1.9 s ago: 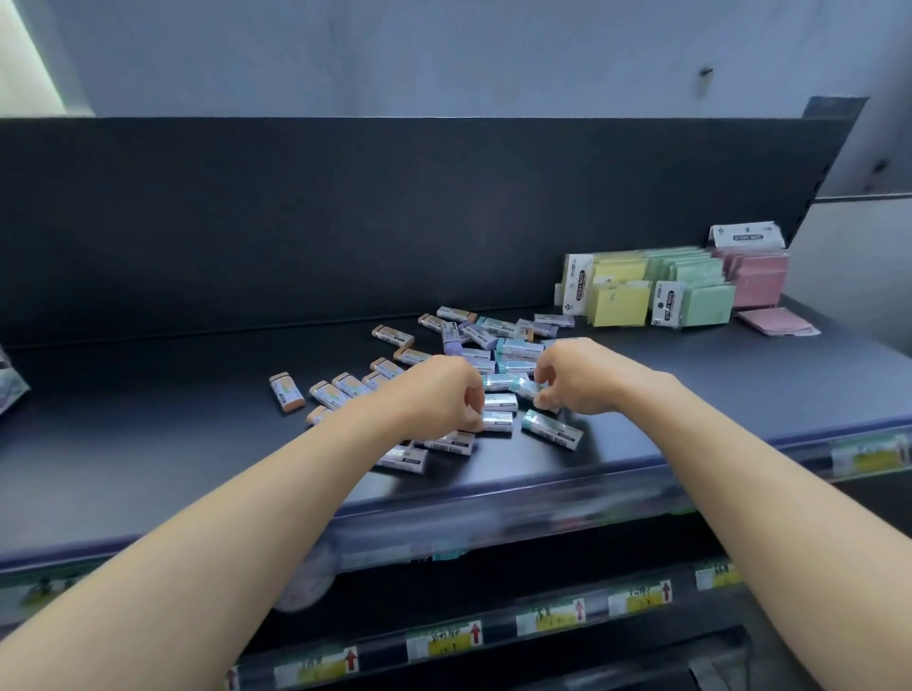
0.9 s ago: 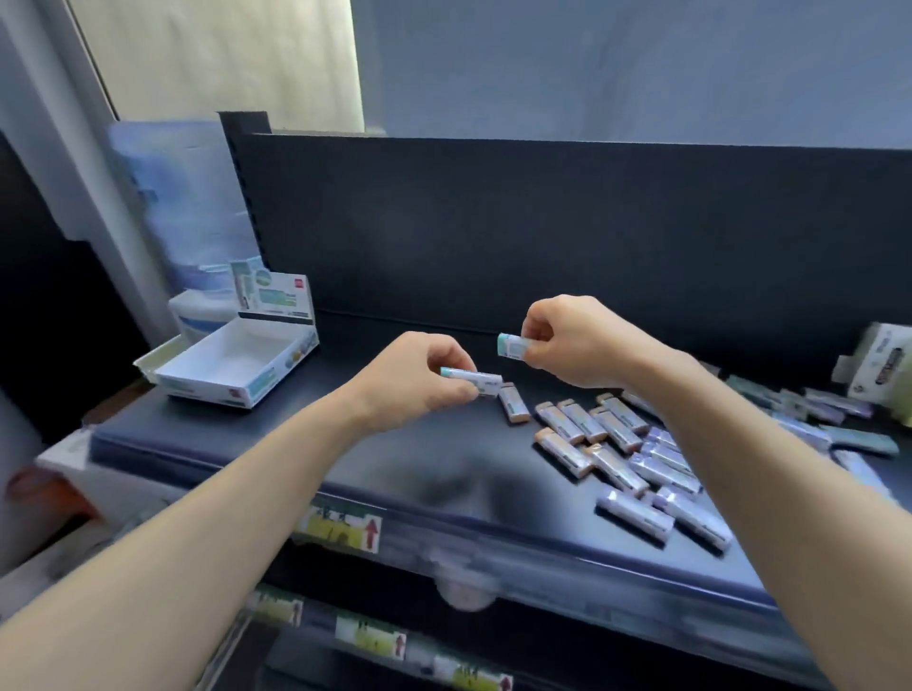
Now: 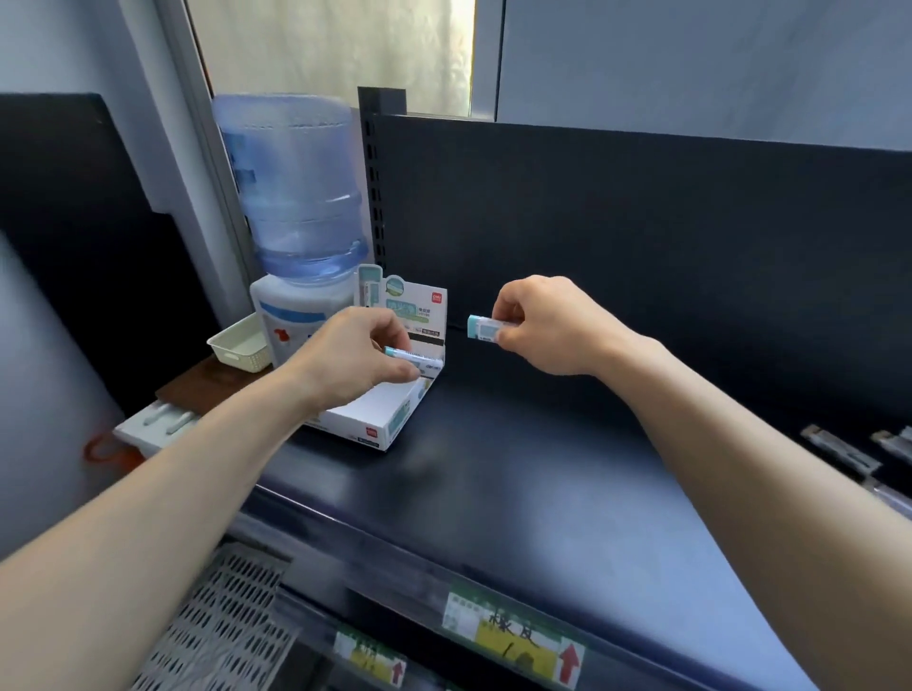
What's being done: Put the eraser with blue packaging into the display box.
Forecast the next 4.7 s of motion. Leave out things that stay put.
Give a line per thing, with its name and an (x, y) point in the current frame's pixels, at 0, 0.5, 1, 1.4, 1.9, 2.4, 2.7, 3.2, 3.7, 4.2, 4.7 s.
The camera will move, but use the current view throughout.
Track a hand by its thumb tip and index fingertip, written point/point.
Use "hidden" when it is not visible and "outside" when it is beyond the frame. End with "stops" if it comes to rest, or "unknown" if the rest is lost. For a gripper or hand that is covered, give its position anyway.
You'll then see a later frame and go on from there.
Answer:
white eraser with cyan end: (415, 362) (363, 356) (364, 376) (368, 367) (367, 363) (364, 359) stops
white eraser with cyan end: (486, 329) (418, 329) (384, 351) (381, 355) (374, 351) (368, 345) stops
left hand: (422, 373)/(409, 362) (370, 369)/(360, 355) (362, 369)/(356, 361) (355, 362)/(347, 329) (354, 356)/(345, 323) (465, 334)/(467, 327) (705, 412)/(705, 412) outside outside outside outside
right hand: (500, 326)/(496, 327) (431, 322)/(425, 326) (389, 337)/(384, 338) (396, 335)/(381, 340) (389, 337)/(377, 341) (500, 326)/(498, 331) (812, 418)/(789, 417) outside outside outside outside

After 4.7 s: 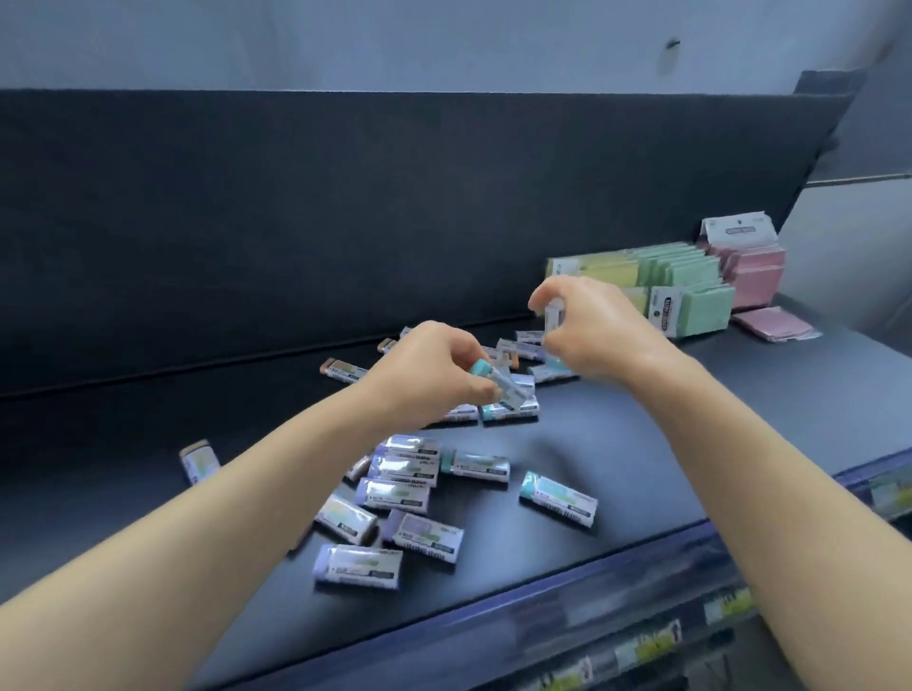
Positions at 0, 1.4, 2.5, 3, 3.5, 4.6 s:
white eraser with cyan end: (499, 382) outside outside outside outside outside
white eraser with cyan end: (554, 316) outside outside outside outside outside
left hand: (500, 391)/(490, 389) outside outside outside outside outside
right hand: (561, 325)/(531, 303) outside outside outside outside outside

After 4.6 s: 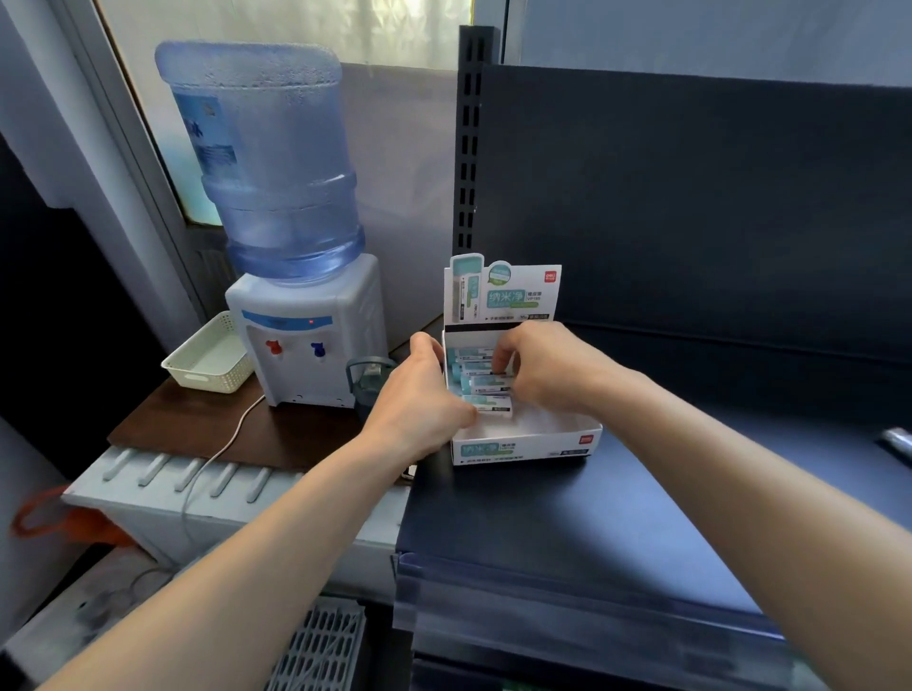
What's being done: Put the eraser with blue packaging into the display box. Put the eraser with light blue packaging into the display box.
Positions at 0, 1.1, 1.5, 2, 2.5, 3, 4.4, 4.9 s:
white eraser with cyan end: (487, 405) (460, 401) stops
white eraser with cyan end: (487, 385) (459, 385) stops
white eraser with cyan end: hidden hidden outside outside outside outside (734, 412) (528, 381)
white eraser with cyan end: hidden hidden hidden outside outside outside (765, 358) (601, 338)
left hand: (481, 407)/(453, 355) (865, 371)/(863, 365) outside outside outside outside (771, 421)/(749, 421) (562, 378)/(537, 363)
right hand: (517, 374)/(496, 370) outside/(884, 329) outside outside outside outside (789, 367)/(770, 359) (615, 348)/(616, 338)

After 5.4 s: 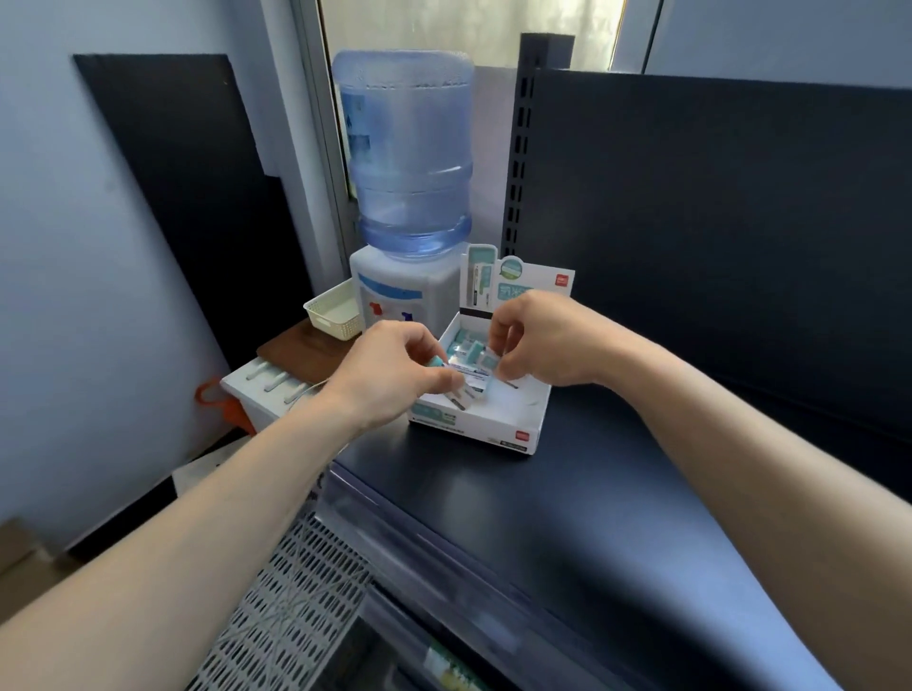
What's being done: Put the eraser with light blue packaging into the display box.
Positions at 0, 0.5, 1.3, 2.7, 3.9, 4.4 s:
white eraser with cyan end: (453, 388) (467, 404) (458, 402) stops
white eraser with cyan end: (499, 370) (480, 388) (456, 387) hidden hidden hidden
left hand: (470, 378)/(448, 370) (468, 397)/(447, 390) (426, 360)/(432, 354) outside outside outside
right hand: (498, 368)/(492, 358) (475, 383)/(468, 375) (471, 387)/(460, 387) outside outside outside

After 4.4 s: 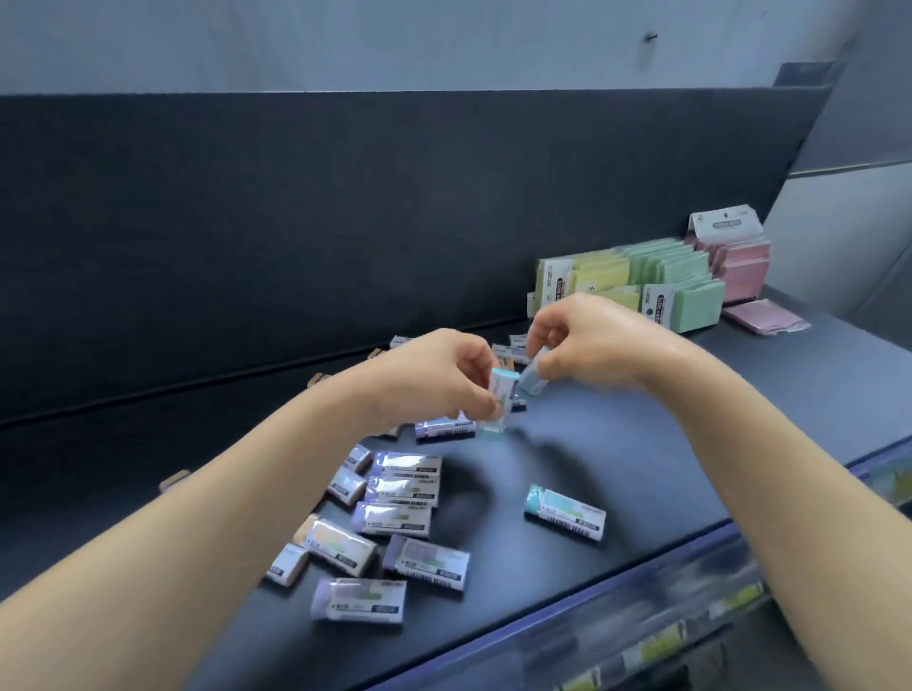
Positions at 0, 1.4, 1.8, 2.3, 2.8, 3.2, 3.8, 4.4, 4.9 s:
white eraser with cyan end: (497, 399) outside outside outside outside outside outside outside outside
white eraser with cyan end: (533, 373) outside outside outside outside outside outside outside outside
left hand: (494, 414)/(500, 395) outside outside outside outside outside outside outside outside
right hand: (536, 367)/(532, 364) outside outside outside outside outside outside outside outside

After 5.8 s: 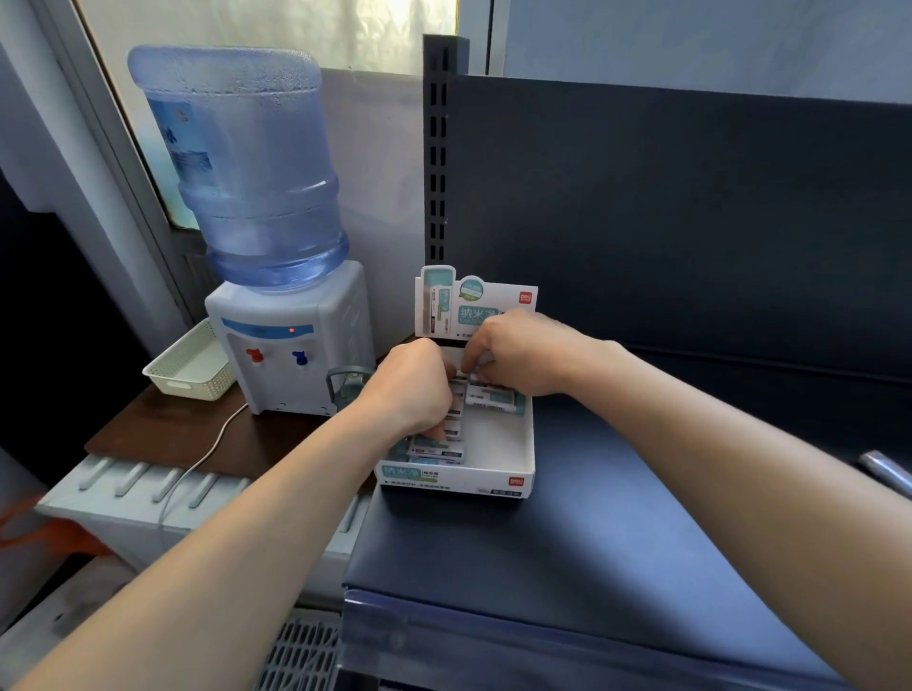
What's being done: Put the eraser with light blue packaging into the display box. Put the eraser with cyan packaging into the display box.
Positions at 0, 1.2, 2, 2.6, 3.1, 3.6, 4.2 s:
white eraser with cyan end: hidden outside outside outside outside outside (857, 352)
white eraser with cyan end: hidden hidden outside hidden hidden outside (828, 428)
left hand: (435, 399)/(457, 383) (695, 382)/(689, 385) outside outside outside outside (827, 400)/(829, 390)
right hand: (477, 365)/(455, 368) (737, 360)/(731, 361) outside outside outside outside (866, 336)/(839, 309)

